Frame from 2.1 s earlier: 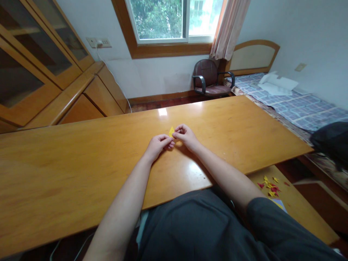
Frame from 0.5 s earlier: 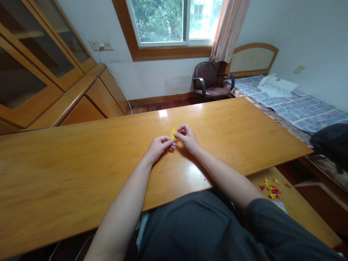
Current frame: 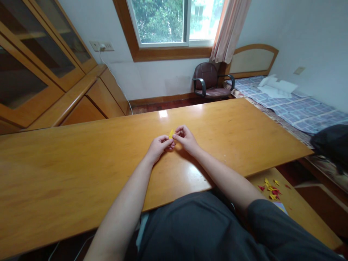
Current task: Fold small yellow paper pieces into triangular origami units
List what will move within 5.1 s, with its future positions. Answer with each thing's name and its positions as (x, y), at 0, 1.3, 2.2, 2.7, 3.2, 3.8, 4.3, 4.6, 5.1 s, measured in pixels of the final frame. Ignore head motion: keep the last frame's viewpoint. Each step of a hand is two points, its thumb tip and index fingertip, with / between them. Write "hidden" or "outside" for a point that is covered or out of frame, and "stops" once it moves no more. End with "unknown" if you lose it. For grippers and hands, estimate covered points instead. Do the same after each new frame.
left hand: (174, 140)/(172, 143) (169, 136)/(169, 138) (170, 137)/(169, 137) (169, 137)/(169, 139) (166, 134)/(170, 137) (169, 137)/(169, 139) stops

